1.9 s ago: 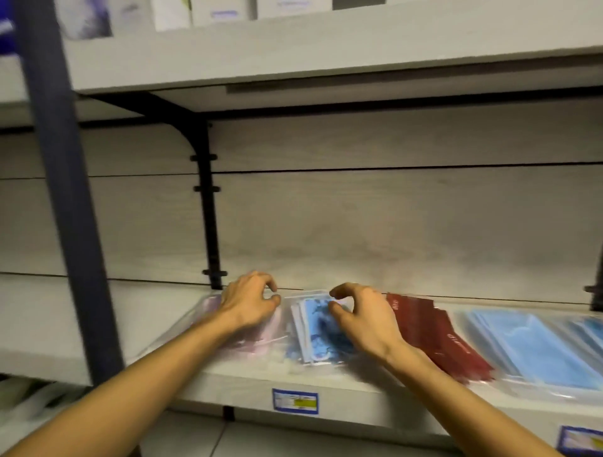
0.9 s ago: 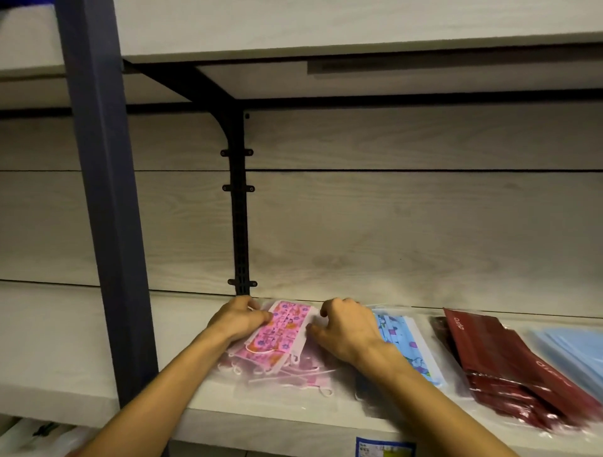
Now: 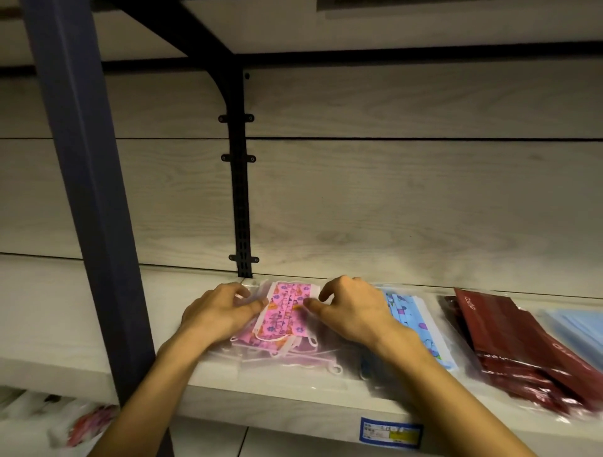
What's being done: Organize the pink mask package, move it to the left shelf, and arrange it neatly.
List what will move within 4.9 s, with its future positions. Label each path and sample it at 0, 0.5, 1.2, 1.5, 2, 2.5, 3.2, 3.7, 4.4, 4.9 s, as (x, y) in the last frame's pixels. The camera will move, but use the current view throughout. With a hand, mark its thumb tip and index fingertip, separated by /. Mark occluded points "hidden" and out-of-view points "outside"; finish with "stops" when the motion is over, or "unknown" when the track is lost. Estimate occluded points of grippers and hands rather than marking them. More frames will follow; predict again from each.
stack of pink mask packages: (283, 320) (284, 321) (275, 322) (274, 300) (295, 280) (285, 289) (277, 275) (277, 275) (280, 273) (279, 283)
left hand: (267, 298)/(251, 295) (247, 291)/(243, 292) (255, 309)/(255, 305) (255, 307)/(241, 281) (271, 293)/(259, 254) (273, 287)/(264, 263) (272, 271)/(241, 246) (256, 259)/(247, 232) (269, 258)/(253, 234) (259, 267)/(238, 232)
right hand: (305, 295)/(327, 303) (318, 294)/(338, 298) (299, 300)/(311, 308) (307, 280)/(327, 266) (306, 286)/(299, 277) (309, 288)/(307, 266) (299, 283)/(303, 252) (305, 269)/(307, 234) (307, 271)/(326, 227) (310, 271)/(323, 229)

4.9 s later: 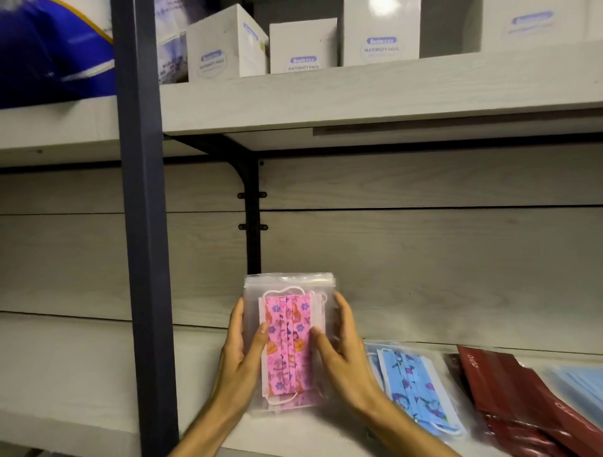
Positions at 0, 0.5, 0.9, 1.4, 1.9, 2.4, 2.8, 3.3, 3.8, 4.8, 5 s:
stack of pink mask packages: (288, 342) (293, 356) (302, 382) (302, 374) (303, 389) (296, 389) (298, 391) (289, 381) (291, 380) (265, 384) (263, 380)
left hand: (271, 327)/(253, 296) (277, 331)/(277, 335) (275, 357)/(276, 355) (278, 356)/(278, 348) (270, 358)/(279, 346) (285, 350)/(285, 353) (280, 360)/(285, 358) (262, 359)/(274, 348) (256, 353)/(267, 351) (237, 361)/(243, 353) (235, 359)/(243, 351)
right hand: (316, 331)/(326, 292) (314, 333)/(318, 329) (326, 345)/(332, 337) (329, 352)/(335, 358) (366, 350)/(356, 348) (303, 369)/(298, 330) (299, 369)/(303, 372) (330, 335)/(346, 327) (337, 341)/(337, 339) (316, 366)/(336, 363) (327, 358)/(336, 349)

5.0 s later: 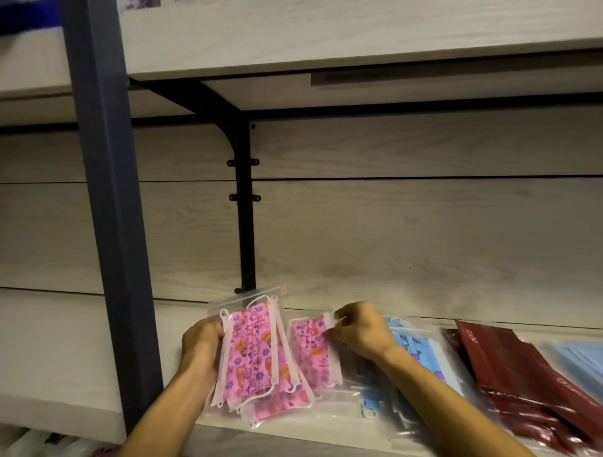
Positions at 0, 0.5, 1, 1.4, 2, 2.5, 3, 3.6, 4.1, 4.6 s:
stack of pink mask packages: (256, 356) (270, 367) (275, 363) (290, 347) (278, 369) (275, 364) (250, 376) (265, 364) (254, 375) (280, 352)
pink mask package: (314, 352) (337, 329) (341, 338) (352, 314) (332, 337) (321, 350) (312, 360) (344, 306) (336, 344) (338, 295)
left hand: (227, 335)/(235, 327) (245, 343)/(258, 327) (254, 336)/(257, 313) (259, 340)/(260, 327) (247, 353)/(253, 346) (245, 340)/(249, 336) (218, 348)/(225, 345) (235, 338)/(239, 341) (242, 338)/(245, 339) (248, 348)/(254, 340)
right hand: (322, 333)/(333, 324) (358, 295)/(351, 288) (364, 309)/(360, 315) (370, 336)/(364, 323) (342, 340)/(338, 339) (331, 301)/(311, 340) (313, 360)/(338, 339) (351, 314)/(349, 309) (363, 353)/(353, 343) (337, 336)/(338, 338)

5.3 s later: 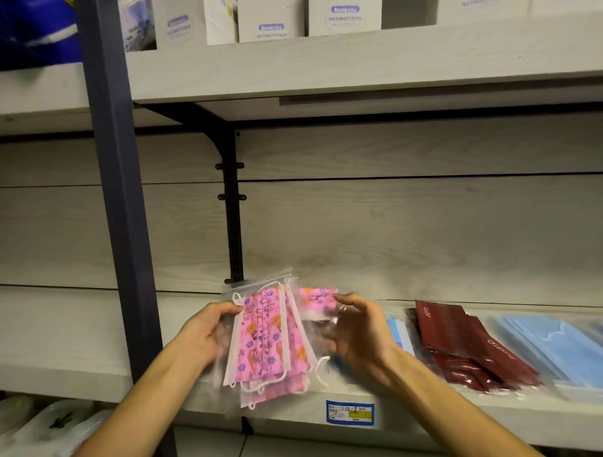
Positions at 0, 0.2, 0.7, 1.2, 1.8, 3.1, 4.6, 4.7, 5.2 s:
stack of pink mask packages: (269, 339) (257, 346) (273, 333) (272, 298) (289, 304) (365, 303) (375, 307) (374, 305) (366, 304)
pink mask package: (318, 304) (315, 319) hidden hidden hidden hidden hidden hidden hidden
pink mask package: hidden hidden hidden hidden hidden (244, 318) (259, 301) (261, 295) (260, 306)
left hand: (243, 315)/(245, 314) (239, 314)/(241, 317) (249, 297)/(253, 302) (252, 262)/(248, 249) (253, 267)/(258, 266) (232, 317)/(217, 305) (246, 336)/(240, 325) (246, 328)/(241, 319) (239, 329)/(249, 319)
right hand: (332, 299)/(309, 305) (337, 287)/(329, 299) (296, 311)/(303, 318) (302, 284)/(301, 282) (305, 307)/(301, 306) (372, 303)/(372, 306) (383, 306)/(384, 312) (382, 304)/(385, 311) (372, 303)/(372, 310)

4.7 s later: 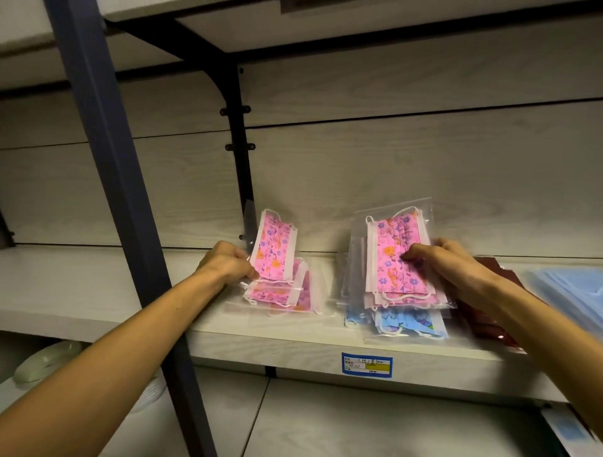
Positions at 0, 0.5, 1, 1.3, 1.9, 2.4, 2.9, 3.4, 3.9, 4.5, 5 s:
stack of pink mask packages: (396, 258) (386, 256) (380, 264) (376, 266) (383, 273) (352, 291) (312, 251) (286, 245) (288, 230) (286, 255) (282, 259)
pink mask package: (274, 250) (273, 260) (290, 279) (280, 278) (300, 291) (329, 298) hidden hidden hidden hidden hidden
left hand: (260, 282)/(255, 274) (252, 283)/(263, 274) (281, 295)/(254, 272) (260, 302)/(251, 287) (285, 254)/(298, 252) (338, 257)/(330, 226) (292, 229)/(300, 239) (272, 233)/(264, 222) (270, 217)/(262, 209) (271, 237)/(265, 222) (270, 221)/(272, 221)
right hand: (405, 256)/(408, 263) (393, 255)/(393, 263) (385, 261)/(387, 270) (382, 264)/(382, 268) (381, 260)/(381, 271) (358, 288)/(363, 274) (333, 255)/(339, 242) (304, 248)/(309, 237) (305, 227)/(310, 219) (308, 235)/(312, 230) (307, 239)/(309, 237)

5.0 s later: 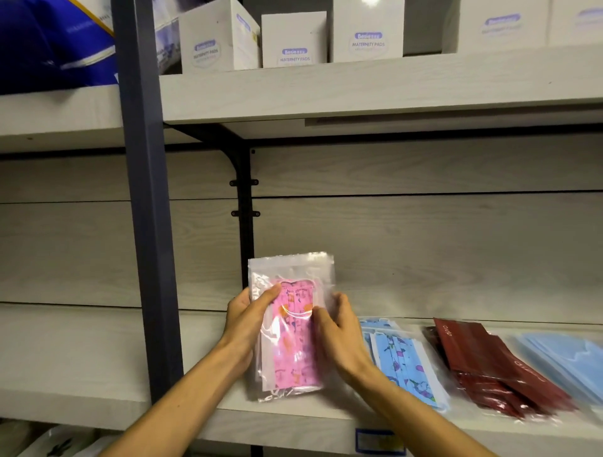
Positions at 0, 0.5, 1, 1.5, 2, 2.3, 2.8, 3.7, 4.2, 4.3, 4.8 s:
stack of pink mask packages: (292, 326) (304, 334) (218, 408) outside outside (6, 316) outside outside outside outside outside
left hand: (282, 289)/(283, 288) (291, 296)/(288, 295) (202, 375)/(193, 348) outside outside outside outside outside outside outside outside
right hand: (316, 306)/(317, 304) (329, 328)/(327, 317) (258, 390)/(260, 382) outside/(34, 404) outside/(14, 336) (31, 320)/(46, 320) (25, 287)/(29, 261) outside/(4, 308) outside outside outside

